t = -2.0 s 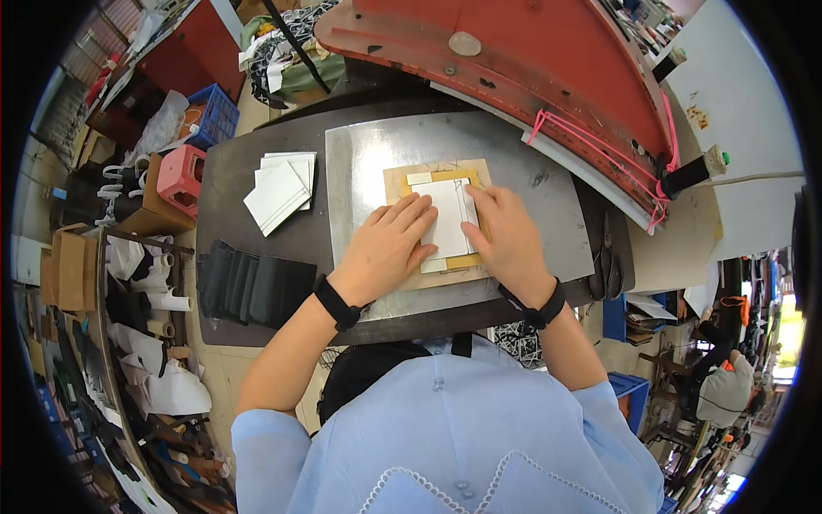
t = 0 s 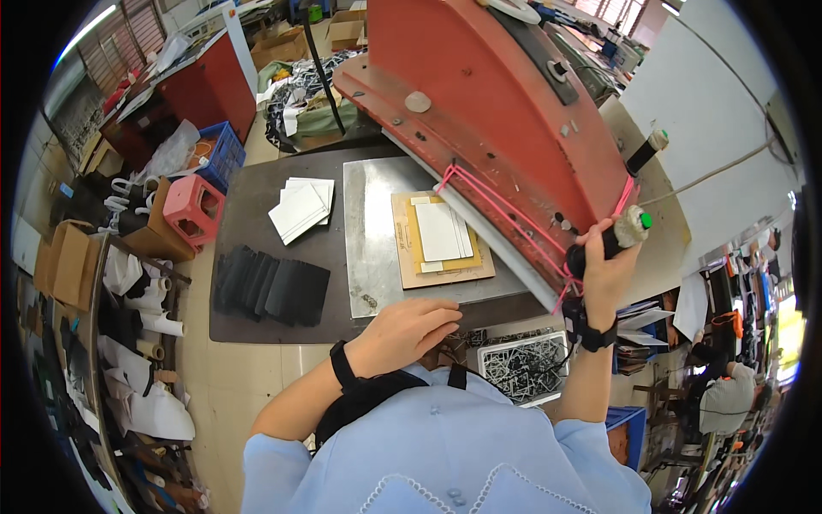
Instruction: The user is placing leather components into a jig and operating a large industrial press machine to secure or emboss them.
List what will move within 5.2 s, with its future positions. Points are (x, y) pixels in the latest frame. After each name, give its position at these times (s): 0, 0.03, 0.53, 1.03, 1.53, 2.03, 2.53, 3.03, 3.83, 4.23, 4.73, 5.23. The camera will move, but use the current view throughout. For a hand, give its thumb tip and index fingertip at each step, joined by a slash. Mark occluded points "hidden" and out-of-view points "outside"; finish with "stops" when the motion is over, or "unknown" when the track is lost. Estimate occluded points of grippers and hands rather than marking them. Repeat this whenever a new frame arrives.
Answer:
red press swing head: (503, 135) (501, 135) (485, 137) (504, 126) (517, 113) stops
black leather card holder piece with white backing: (443, 231) (443, 231) (443, 231) (443, 231) (437, 230) (451, 224) (485, 231) (398, 288) (443, 233) stops
left hand: (452, 329)/(456, 315) (449, 330)/(453, 316) (382, 327)/(384, 317) (367, 336)/(363, 312) (349, 321)/(333, 296) (347, 317)/(333, 300) (343, 312)/(332, 296) (373, 302)/(377, 283) (416, 257)/(418, 234) (421, 259)/(421, 227) (418, 257)/(421, 224) (424, 260)/(423, 226)
right hand: (596, 225)/(615, 215) (590, 229)/(610, 218) (566, 252)/(586, 240) (622, 231)/(636, 219) (455, 271)/(452, 240) (486, 246)/(478, 235) (524, 226)/(508, 228) (432, 329)/(424, 304) (464, 235)/(464, 231) (461, 235)/(462, 231) stops

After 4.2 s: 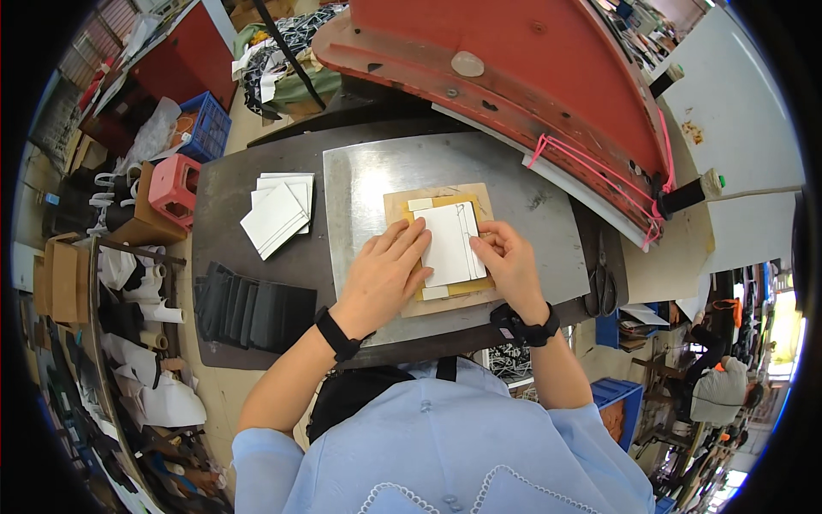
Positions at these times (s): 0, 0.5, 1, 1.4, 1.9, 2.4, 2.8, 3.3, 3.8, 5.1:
red press swing head: (555, 87) (555, 87) (555, 87) (555, 87) (555, 87) (555, 87) (555, 87) (550, 89) (525, 118) (455, 176)
black leather card holder piece with white backing: (451, 244) (449, 242) (449, 245) (450, 246) (447, 246) (455, 249) (464, 254) (453, 310) stops
left hand: (426, 272)/(425, 233) (421, 269)/(426, 229) (430, 274)/(428, 232) (429, 278)/(433, 237) (428, 277)/(432, 237) (428, 278)/(433, 238) (422, 268)/(425, 221) (415, 363)/(419, 346) (515, 403)/(543, 365) (320, 431)/(357, 358)
right hand: (474, 241)/(474, 233) (471, 243)/(475, 229) (470, 248)/(476, 230) (471, 251)/(468, 223) (463, 266)/(451, 237) (462, 280)/(456, 258) (600, 210)/(629, 187) (675, 181)/(686, 169) (669, 280)/(674, 253) (699, 253)/(673, 236)

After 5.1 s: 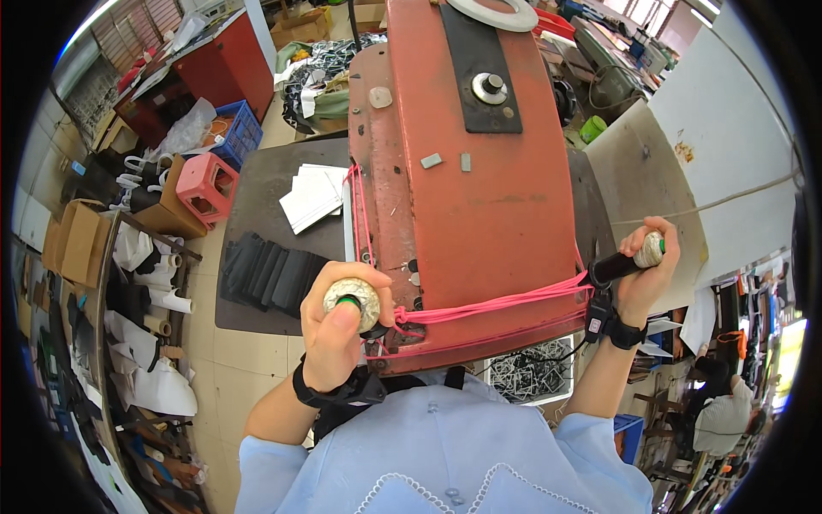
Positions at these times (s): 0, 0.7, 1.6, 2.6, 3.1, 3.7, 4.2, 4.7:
red press swing head: (465, 167) (506, 146) (551, 111) stops
black leather card holder piece with white backing: (458, 240) (458, 240) (457, 227) (458, 230) (464, 227) (438, 282) (416, 293) (420, 283)
left hand: (341, 311)/(378, 274) (543, 358)/(555, 274) (440, 256)/(431, 234) (440, 262)/(443, 238) (421, 197)/(426, 213) (412, 303)/(416, 284) (401, 292)/(400, 269) (387, 274)/(393, 258)
right hand: (675, 230)/(649, 217) (707, 207)/(703, 195) (459, 264)/(466, 239) (615, 317)/(613, 311) (570, 303)/(567, 285) (465, 284)/(457, 283) (456, 297)/(450, 283) (458, 280)/(457, 271)

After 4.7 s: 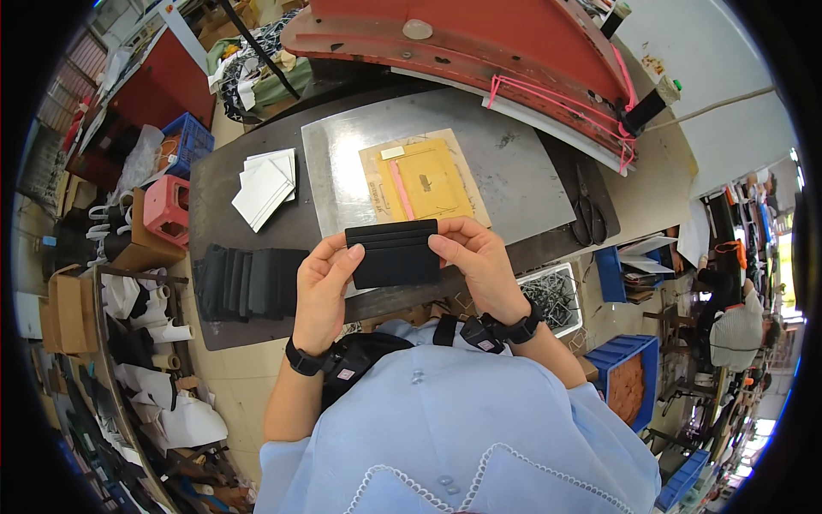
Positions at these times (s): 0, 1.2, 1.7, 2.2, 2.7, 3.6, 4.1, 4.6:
black leather card holder piece with white backing: (393, 253) (281, 282) stops
white-backed leather card holder piece: (262, 195) (262, 195) (270, 191) (282, 239) (406, 229) (426, 185) stops
left hand: (356, 251)/(360, 233) (300, 304)/(269, 274) (289, 318)/(263, 294) (266, 295)/(262, 269) (387, 242)/(373, 238) (403, 215)/(401, 185) stops
right hand: (435, 240)/(432, 230) (358, 237)/(350, 225) (286, 199)/(266, 177) (295, 218)/(301, 207) (435, 251)/(420, 240) (444, 187)/(444, 171) stops

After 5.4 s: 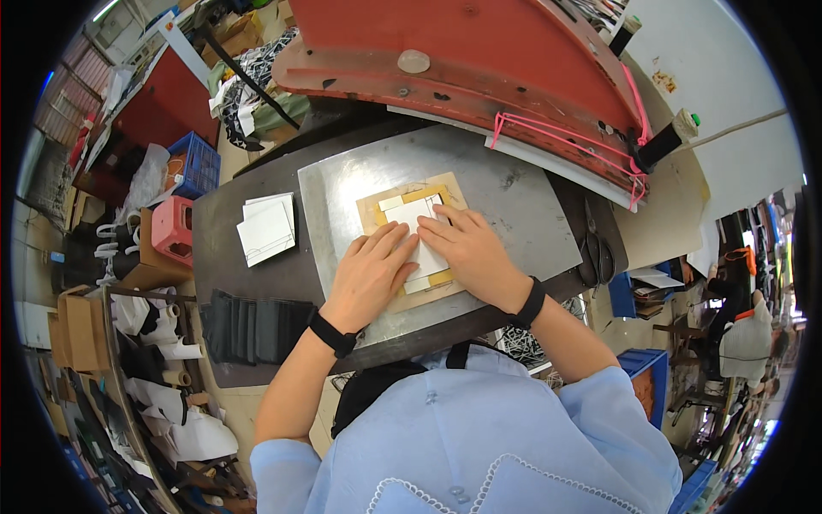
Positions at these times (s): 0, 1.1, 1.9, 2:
red press swing head: (505, 71) (505, 62) (476, 127) (471, 131)
left hand: (411, 266)/(414, 237) (375, 294)/(371, 263) (497, 385)/(517, 341) (503, 389)/(522, 338)
right hand: (440, 248)/(427, 225) (663, 114)/(662, 108) (703, 218)/(697, 185) (710, 200)/(707, 172)

